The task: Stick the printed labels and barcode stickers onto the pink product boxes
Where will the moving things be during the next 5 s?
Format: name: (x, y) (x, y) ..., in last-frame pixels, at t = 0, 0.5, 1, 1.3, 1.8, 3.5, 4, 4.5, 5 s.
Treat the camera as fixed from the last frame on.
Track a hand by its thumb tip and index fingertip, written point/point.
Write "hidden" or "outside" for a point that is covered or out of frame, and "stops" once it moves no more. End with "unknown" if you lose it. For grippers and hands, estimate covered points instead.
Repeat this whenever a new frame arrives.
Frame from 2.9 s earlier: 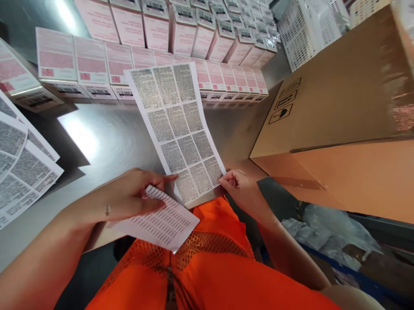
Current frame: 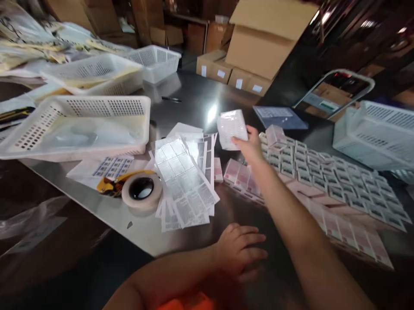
silver printed label sheet: (184, 179) (187, 176) (186, 172) (185, 169) (181, 158) (181, 158) (175, 149) (187, 158) (240, 233)
small white barcode sticker sheet: (232, 129) (226, 137) stops
pile of silver label sheets: (186, 188) (186, 188) (184, 185) (182, 183) (181, 167) stops
row of pink product boxes: (304, 211) (304, 211) (304, 211) (304, 211) (304, 211) (322, 293) (304, 265) stops
single pink product box: (218, 170) (218, 170) (218, 170) (218, 170) (218, 170) (226, 228) (212, 224) stops
right hand: (234, 135)/(247, 124) (197, 157)/(211, 158) unknown

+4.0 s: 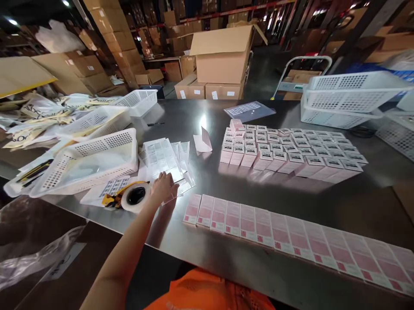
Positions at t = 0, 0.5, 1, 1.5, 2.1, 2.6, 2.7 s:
silver printed label sheet: (162, 162) (167, 164) (210, 206) (172, 236) (157, 252) (146, 282) (161, 250)
left hand: (175, 183)/(171, 177) (177, 177)/(177, 180) (200, 218)/(186, 178) (139, 248)/(142, 233) (156, 233)/(159, 231) (161, 221)/(156, 223) (150, 224)/(145, 236)

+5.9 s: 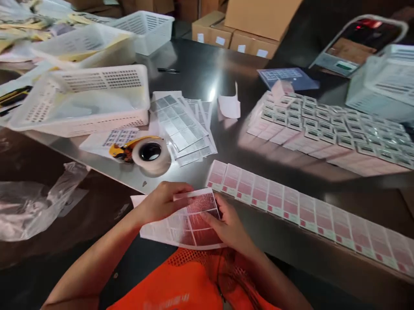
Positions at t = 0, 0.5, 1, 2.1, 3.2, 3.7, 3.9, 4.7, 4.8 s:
silver printed label sheet: (188, 220) (199, 206) (209, 151) (196, 195) (198, 197) (203, 205) (204, 207) stops
left hand: (190, 198)/(191, 196) (186, 183)/(182, 181) (141, 223)/(143, 218) (173, 182)/(168, 178) (181, 173)/(179, 158) (200, 179)/(207, 178) (202, 180)/(207, 180) (206, 183)/(210, 184) (206, 183)/(209, 184)
right hand: (201, 210)/(201, 197) (239, 206)/(249, 191) (261, 204)/(262, 206) (232, 180)/(239, 169) (223, 182)/(220, 186) (228, 185)/(225, 180) (229, 184)/(227, 182) stops

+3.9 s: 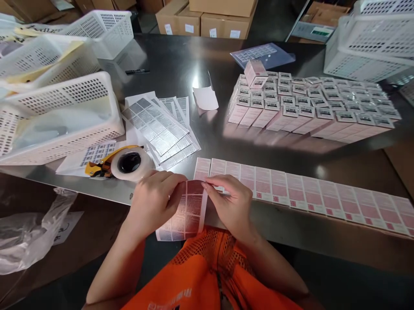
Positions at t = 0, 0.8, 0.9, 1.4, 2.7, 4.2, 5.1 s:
silver printed label sheet: (184, 211) (186, 213) (186, 212) (188, 210) (168, 209) (189, 201) (193, 194)
single silver printed label: hidden hidden hidden hidden (211, 223) (204, 169) (204, 169)
left hand: (180, 183)/(186, 182) (183, 186)/(189, 185) (183, 186)/(188, 186) (184, 186)/(188, 187) (169, 178)/(174, 183) (199, 176)/(192, 191) (200, 171)/(192, 185)
right hand: (207, 183)/(203, 181) (206, 184)/(206, 181) (206, 184)/(206, 183) (207, 180)/(206, 178) (222, 218)/(224, 218) (208, 158)/(212, 161) (208, 158)/(210, 161)

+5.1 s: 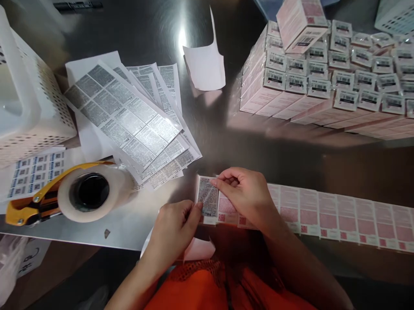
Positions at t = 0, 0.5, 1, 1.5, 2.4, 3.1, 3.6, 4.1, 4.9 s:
silver printed label sheet: (195, 249) (196, 249) (195, 248) (196, 247) (198, 247) (199, 250) (199, 255) (201, 256) (200, 260)
right hand: (213, 179)/(216, 183) (212, 178)/(217, 183) (213, 179)/(217, 184) (214, 177)/(218, 184) (215, 178)/(221, 185) (207, 178)/(222, 171) (210, 178)/(220, 171) (209, 180)/(217, 173) (206, 180)/(217, 172)

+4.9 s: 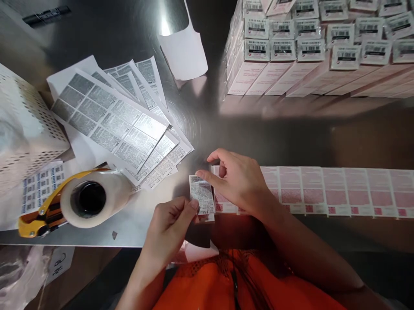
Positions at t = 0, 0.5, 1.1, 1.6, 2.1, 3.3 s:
silver printed label sheet: (197, 251) (198, 255) (198, 258) (197, 256) (196, 256) (199, 273)
single pink product box: (203, 199) (203, 199) (204, 204) (204, 204) (203, 205) (201, 209)
single silver printed label: (202, 195) (205, 198) (205, 201) (204, 200) (203, 200) (201, 204)
left hand: (197, 199)/(192, 224) (201, 201)/(199, 228) (198, 201)/(194, 229) (196, 201)/(193, 225) (197, 201)/(195, 224) (205, 235)/(194, 251)
right hand: (198, 172)/(209, 163) (203, 181)/(210, 170) (204, 189)/(209, 176) (203, 195)/(208, 178) (202, 202)/(207, 180) (201, 209)/(202, 183)

